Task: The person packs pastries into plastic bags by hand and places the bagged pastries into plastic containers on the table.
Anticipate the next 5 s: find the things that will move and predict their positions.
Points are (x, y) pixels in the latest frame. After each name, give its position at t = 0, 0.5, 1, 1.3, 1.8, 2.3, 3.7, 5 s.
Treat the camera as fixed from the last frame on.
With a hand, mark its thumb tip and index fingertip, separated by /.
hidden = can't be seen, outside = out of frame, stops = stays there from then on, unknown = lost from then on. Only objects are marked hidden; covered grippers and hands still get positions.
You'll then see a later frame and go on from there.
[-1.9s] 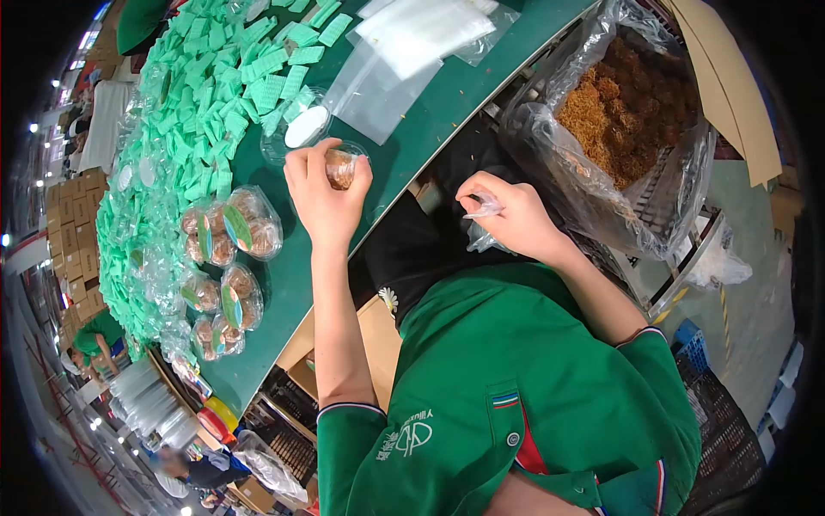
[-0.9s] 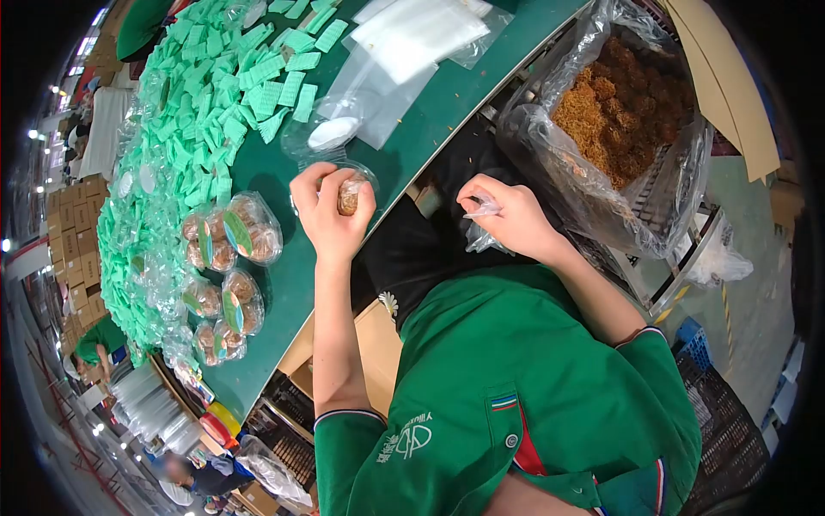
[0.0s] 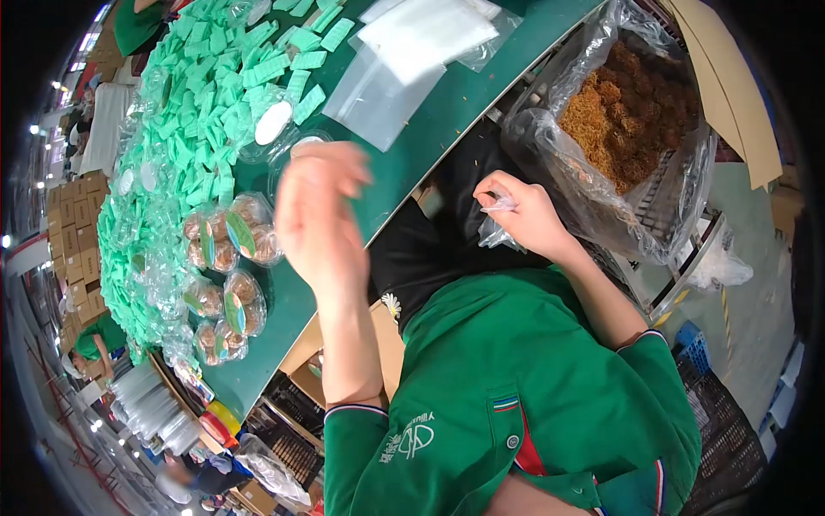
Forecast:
crumpled clear plastic bag: (498, 223) (504, 226) (540, 197) (563, 146) (573, 153) (599, 168) (549, 209) (533, 205)
small clear plastic bag: hidden hidden hidden (534, 197) (526, 166) (516, 145) (513, 135) (460, 182)
left hand: (310, 164)/(343, 193) outside (546, 451)/(625, 398) (535, 185)/(536, 180) (491, 140)/(492, 142) (429, 132)/(437, 136) (520, 179)/(514, 178) (403, 198)/(390, 197)
right hand: (490, 210)/(485, 196) (499, 213)/(493, 200) (541, 158)/(535, 158) (548, 131)/(544, 125) (557, 151)/(533, 152) (599, 145)/(595, 148) (533, 162)/(536, 164) (511, 152)/(529, 173)

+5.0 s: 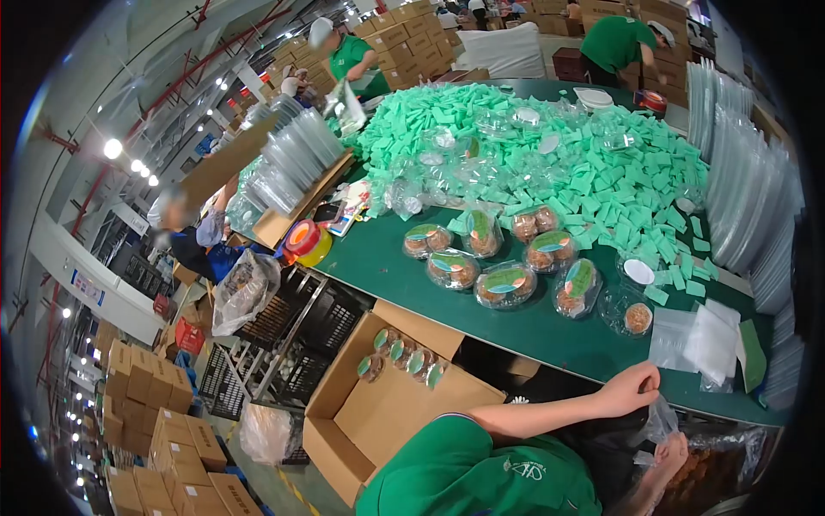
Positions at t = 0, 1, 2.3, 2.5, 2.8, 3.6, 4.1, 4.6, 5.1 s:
crumpled clear plastic bag: (651, 462) (626, 459) (606, 467) (604, 467) hidden hidden hidden hidden hidden
left hand: (652, 394)/(650, 387) (632, 438)/(634, 431) (658, 429)/(653, 441) (659, 428)/(654, 434) (662, 424)/(654, 435) (655, 432)/(650, 439) stops
right hand: (675, 433)/(668, 449) (639, 437)/(637, 449) (616, 437)/(614, 452) stops

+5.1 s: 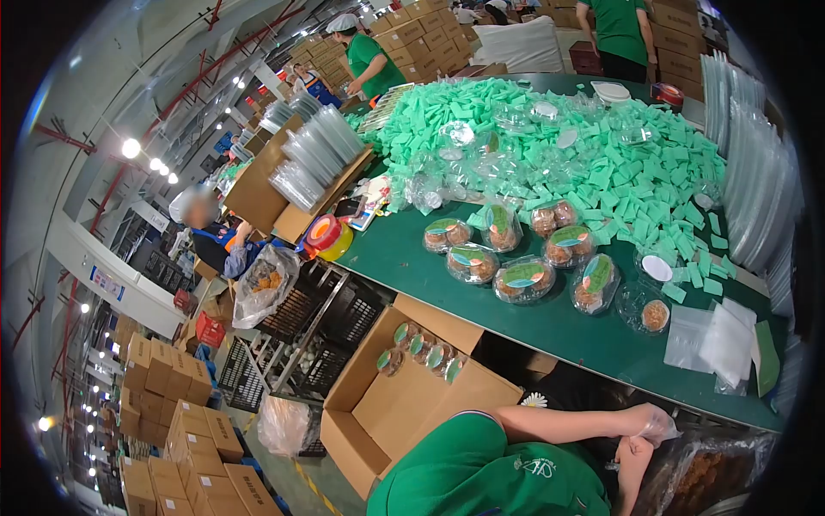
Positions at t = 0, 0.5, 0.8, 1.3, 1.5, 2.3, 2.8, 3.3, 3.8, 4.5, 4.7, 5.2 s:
small clear plastic bag: (660, 427) (659, 426) (659, 422) (659, 423) (659, 424) (661, 425) (656, 421) (660, 435) (698, 468) (709, 477) stops
left hand: (665, 433)/(660, 435) (664, 434)/(656, 434) (659, 434)/(658, 431) (657, 436)/(656, 432) (660, 433)/(656, 432) (670, 408)/(662, 430) (666, 428)/(662, 427) (674, 434)/(661, 444) (701, 486)/(696, 482) (703, 487)/(717, 474) (706, 488)/(719, 478) (703, 489)/(712, 477)
right hand: (625, 437)/(620, 454) (623, 437)/(621, 455) (624, 439)/(620, 456) (625, 438)/(620, 457) (624, 438)/(620, 456) (635, 430)/(628, 445) (625, 434)/(619, 451) (630, 453)/(631, 463) outside outside stops

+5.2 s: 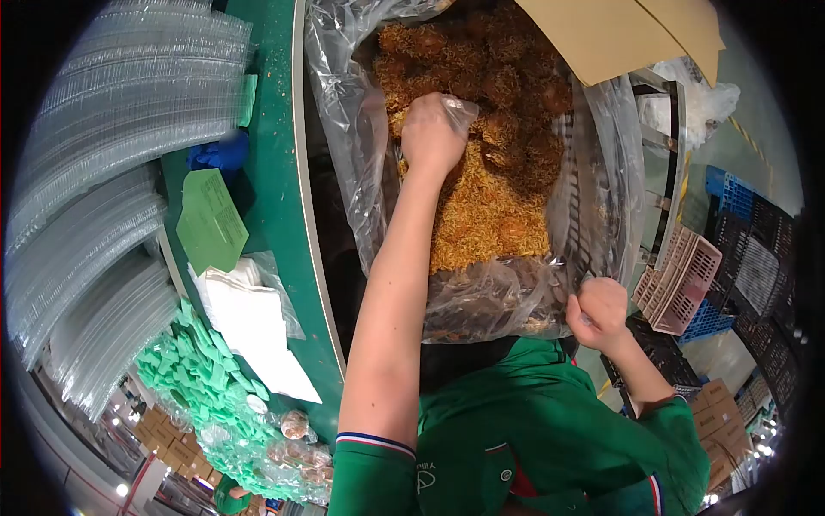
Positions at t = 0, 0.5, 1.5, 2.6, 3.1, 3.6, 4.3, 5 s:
crumpled clear plastic bag: hidden hidden hidden hidden (474, 349) (497, 356) (492, 372) (450, 423)
small clear plastic bag: (449, 116) (454, 121) (453, 159) (414, 327) (401, 335) (429, 350) (437, 351) (447, 370)
round brown shredded pastry: hidden hidden (454, 167) (414, 327) (406, 340) (444, 356) (445, 350) (450, 370)
left hand: (466, 119)/(440, 102) (463, 130)/(446, 106) (482, 189)/(466, 143) (423, 344)/(413, 313) (402, 352)/(393, 316) (434, 359)/(423, 355) (434, 373)/(426, 381) (409, 387)/(407, 375)
right hand: (571, 297)/(587, 312) (571, 295)/(585, 310) (571, 293)/(586, 311) (491, 351)/(486, 320) (444, 357)/(443, 336) (460, 360)/(455, 345) (468, 315)/(449, 338) (449, 408)/(463, 380)

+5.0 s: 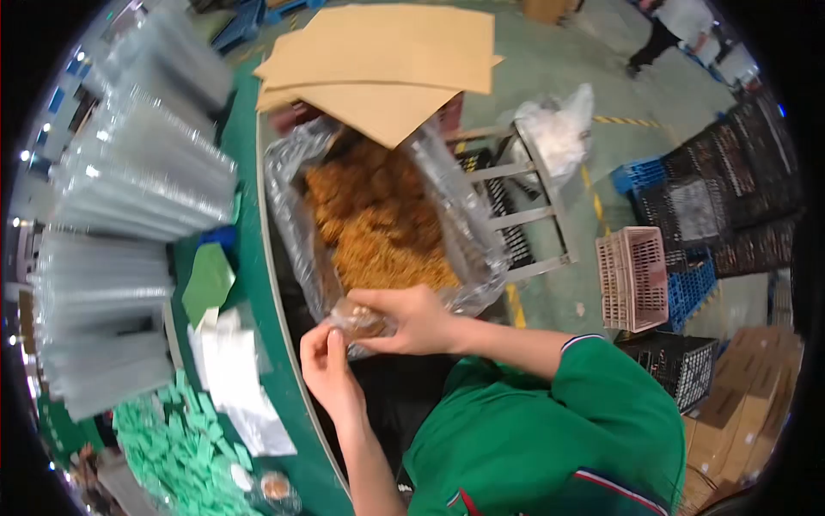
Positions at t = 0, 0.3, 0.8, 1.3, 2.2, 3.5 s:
crumpled clear plastic bag: (383, 379) (376, 404) (365, 443) (358, 426) (301, 454) (293, 460)
small clear plastic bag: (358, 320) (355, 345) (322, 441) outside (281, 507) hidden
round brown shredded pastry: (361, 320) (355, 345) (322, 441) outside (281, 507) hidden
left hand: (332, 333)/(331, 327) (378, 353)/(334, 342) (315, 463)/(303, 434) outside (243, 496)/(219, 490) (289, 504)/(286, 508)
right hand: (364, 341)/(354, 294) (370, 360)/(349, 327) (353, 448)/(318, 436) (349, 433)/(327, 426) (266, 474)/(266, 464) (257, 477)/(266, 474)

